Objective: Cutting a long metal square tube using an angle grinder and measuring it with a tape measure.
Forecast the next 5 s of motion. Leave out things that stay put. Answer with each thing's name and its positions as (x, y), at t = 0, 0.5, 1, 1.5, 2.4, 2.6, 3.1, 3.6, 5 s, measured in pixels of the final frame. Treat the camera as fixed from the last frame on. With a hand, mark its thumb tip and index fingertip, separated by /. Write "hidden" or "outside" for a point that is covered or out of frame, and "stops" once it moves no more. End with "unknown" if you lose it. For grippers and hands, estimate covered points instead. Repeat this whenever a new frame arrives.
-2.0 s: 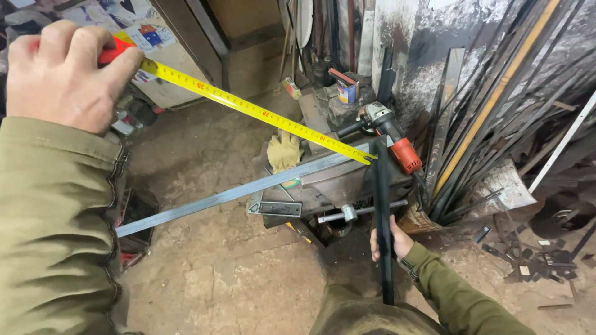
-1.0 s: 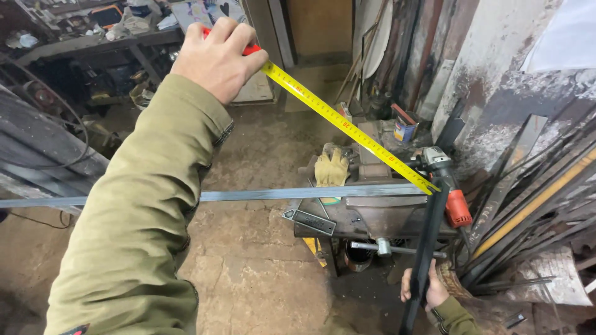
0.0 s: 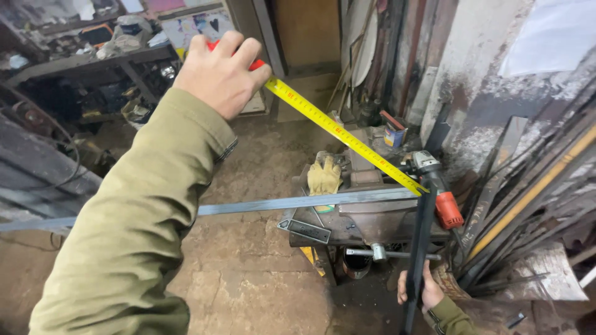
red tape measure with yellow blade: (248, 61) (244, 60) (241, 60) (248, 59) (245, 64) (245, 64) (262, 21) hidden (357, 46)
short dark angle iron: (419, 259) (411, 260) (413, 255) (412, 252) (412, 260) (411, 259) (408, 265) (402, 268) (389, 310)
left hand: (254, 80)/(257, 73) (246, 78)/(257, 66) (244, 75)/(252, 68) (252, 78)/(256, 71) (249, 77)/(253, 71) (248, 78)/(253, 70) (257, 40)/(255, 39) (347, 32)/(339, 33) (347, 95)/(351, 89)
right hand: (430, 261)/(405, 290) (424, 261)/(401, 288) (425, 258)/(403, 287) (424, 258)/(401, 287) (426, 259)/(402, 287) (425, 259)/(402, 286) (419, 256)/(400, 284) (409, 266)/(413, 301) (399, 308)/outside

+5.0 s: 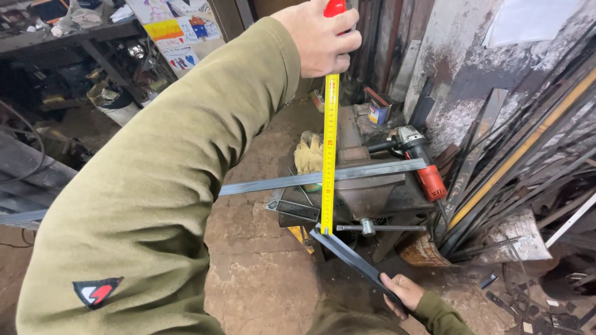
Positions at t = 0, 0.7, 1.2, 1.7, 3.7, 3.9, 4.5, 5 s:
red tape measure with yellow blade: (334, 9) (342, 15) (350, 17) (255, 129) (314, 202) stops
short dark angle iron: (374, 277) (371, 278) (371, 279) (385, 288) (383, 332) outside outside outside
left hand: (326, 64)/(330, 58) (330, 70)/(337, 64) (334, 70)/(340, 64) (290, 154)/(314, 127) (313, 211)/(313, 198) stops
right hand: (384, 274)/(396, 307) (381, 275)/(394, 309) (381, 276)/(394, 310) (398, 290)/(412, 320) outside outside (403, 334)/outside (402, 334)/outside

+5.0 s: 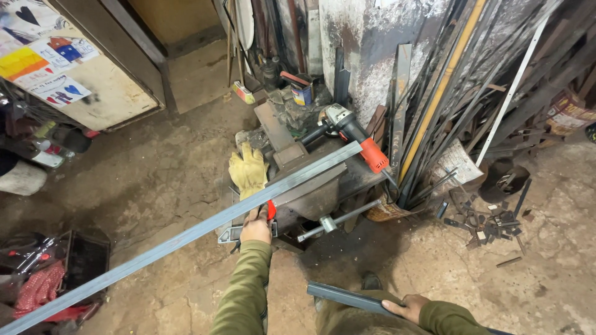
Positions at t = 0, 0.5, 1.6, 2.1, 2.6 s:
short dark angle iron: (391, 310) (422, 311) (521, 215) (454, 178) (422, 181)
left hand: (271, 219)/(267, 204) (271, 219)/(267, 209) (281, 242)/(264, 219) unknown
right hand: (386, 302)/(406, 313) (400, 311)/(409, 310) (472, 214)/(484, 208) (431, 184)/(437, 179) (419, 189)/(424, 184)

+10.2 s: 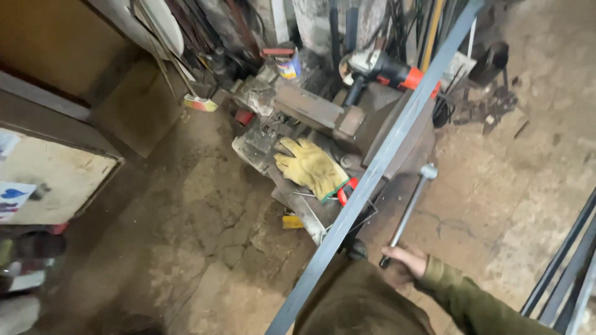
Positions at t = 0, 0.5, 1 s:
red tape measure with yellow blade: (348, 192) (342, 189) (390, 204)
steel vise handle: (407, 216) (400, 205) (400, 205)
right hand: (389, 249)/(386, 253) (348, 210)/(352, 195) (388, 215)/(398, 187)

